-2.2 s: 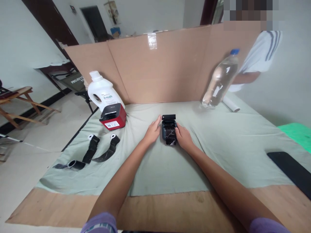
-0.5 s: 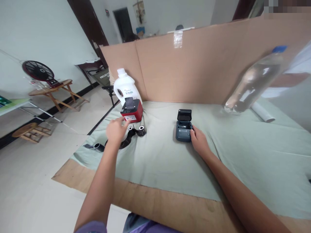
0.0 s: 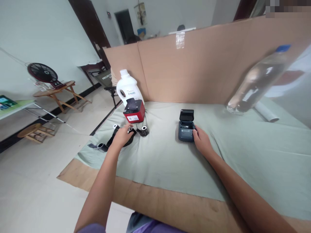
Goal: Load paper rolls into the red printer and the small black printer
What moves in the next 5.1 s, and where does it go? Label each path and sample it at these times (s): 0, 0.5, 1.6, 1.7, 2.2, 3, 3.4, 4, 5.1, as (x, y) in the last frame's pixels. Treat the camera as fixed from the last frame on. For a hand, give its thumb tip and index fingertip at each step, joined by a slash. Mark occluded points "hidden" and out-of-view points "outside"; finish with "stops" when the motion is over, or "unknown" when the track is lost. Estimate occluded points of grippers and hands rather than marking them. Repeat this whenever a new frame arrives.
small black printer: (186, 129) (186, 129) (186, 129) (186, 129) (187, 128) (186, 131) (185, 130) (243, 122) (253, 120)
glossy black paper roll: (131, 131) (178, 119) (186, 126) (186, 126) (186, 128) hidden hidden hidden hidden
left hand: (134, 132)/(133, 126) (180, 121)/(173, 115) (192, 138)/(184, 127) (191, 138)/(184, 128) (190, 140)/(187, 132) (189, 144)/(193, 144) (190, 148)/(195, 149) (195, 154)/(202, 153) (247, 120)/(241, 115)
right hand: (194, 130)/(192, 126) (185, 121)/(181, 119) (190, 123)/(187, 120) (189, 124)/(186, 120) (190, 120)/(193, 113) (189, 127)/(189, 121) (179, 130)/(188, 121) (237, 124)/(248, 113) (246, 124)/(270, 114)

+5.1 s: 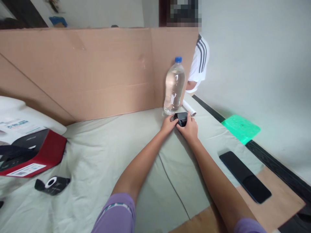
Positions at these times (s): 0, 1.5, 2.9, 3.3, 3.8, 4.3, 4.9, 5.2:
red printer: (33, 154) (67, 135) (116, 157) (116, 157) (112, 157) stops
matte dark gray paper roll: hidden (49, 126) (110, 148) (111, 147) (110, 143) (117, 148) (66, 163) (25, 168)
left hand: (178, 120)/(174, 115) (55, 144)/(60, 131) (99, 165)/(95, 149) (101, 166)/(95, 145) (99, 161)/(107, 156) (115, 156)/(122, 153) (62, 169)/(72, 153) (16, 167)/(20, 165)
right hand: (177, 124)/(189, 111) (64, 154)/(80, 122) (118, 176)/(132, 149) (118, 176)/(132, 149) (117, 177)/(128, 149) stops

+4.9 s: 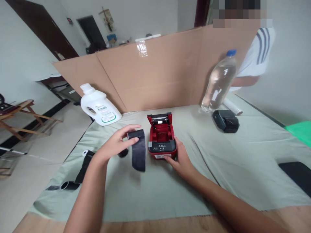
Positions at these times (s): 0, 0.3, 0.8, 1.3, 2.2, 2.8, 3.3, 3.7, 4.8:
red printer: (162, 139) (161, 139) (161, 138) (161, 139) (155, 142) stops
glossy black paper roll: (123, 153) (123, 153) (123, 153) (123, 153) (126, 141) (151, 127) (150, 132) (150, 129) (148, 127)
matte dark gray paper roll: (136, 135) (111, 135) (101, 134) (100, 142) stops
left hand: (138, 137)/(140, 129) (111, 132)/(110, 132) (104, 132)/(100, 131) (104, 140)/(99, 144) (127, 142)/(128, 136) (151, 131)/(151, 122) (150, 133)/(150, 130) (148, 131)/(145, 123) (148, 132)/(144, 123)
right hand: (165, 155)/(172, 136) (165, 155)/(172, 135) (165, 155)/(172, 136) (165, 155)/(172, 136) (167, 145)/(171, 129) (156, 131)/(151, 125) (155, 135)/(152, 133) (155, 129)/(148, 125) (155, 129)/(149, 122)

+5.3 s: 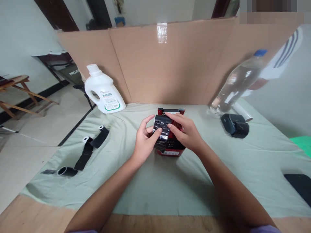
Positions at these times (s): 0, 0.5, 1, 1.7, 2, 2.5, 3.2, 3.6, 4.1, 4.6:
red printer: (171, 139) (171, 139) (171, 139) (171, 139) (171, 139) (171, 139) (171, 139) (173, 132) stops
glossy black paper roll: (163, 121) (162, 122) (164, 124) (169, 121) (170, 124) (169, 131) (170, 135) stops
left hand: (162, 127)/(155, 116) (163, 127)/(155, 115) (163, 128)/(160, 116) (167, 132)/(159, 117) (177, 153)/(175, 130) (177, 152)/(177, 138) (175, 152)/(174, 138) (171, 157)/(173, 142) (169, 161)/(176, 146) (168, 166)/(174, 152)
right hand: (169, 124)/(163, 114) (169, 125)/(163, 116) (167, 128)/(163, 122) (171, 124)/(170, 121) (173, 126)/(170, 123) (173, 130)/(170, 128) (186, 112)/(185, 115) (183, 110)/(180, 111) (184, 111)/(181, 114) (181, 120)/(184, 124)

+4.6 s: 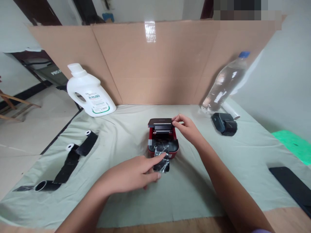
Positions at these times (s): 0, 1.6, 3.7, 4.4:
red printer: (163, 138) (164, 136) (101, 119) (102, 120)
left hand: (160, 172)/(167, 155) (154, 150)/(162, 150) (88, 114)/(92, 115) (88, 147)/(87, 144)
right hand: (173, 122)/(176, 125) (175, 130)/(173, 125) (102, 129)/(111, 111) (240, 133)/(248, 126)

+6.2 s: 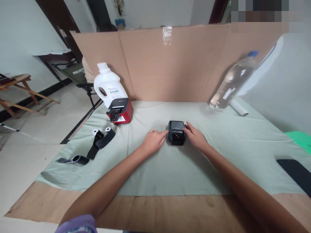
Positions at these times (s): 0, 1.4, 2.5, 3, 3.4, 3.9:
glossy black paper roll: hidden hidden (177, 127) (177, 122) (124, 131) (119, 140)
left hand: (164, 138)/(167, 133) (164, 136)/(169, 131) (175, 125)/(176, 124) (175, 125)/(177, 121) (128, 129)/(124, 128) (107, 125)/(103, 124)

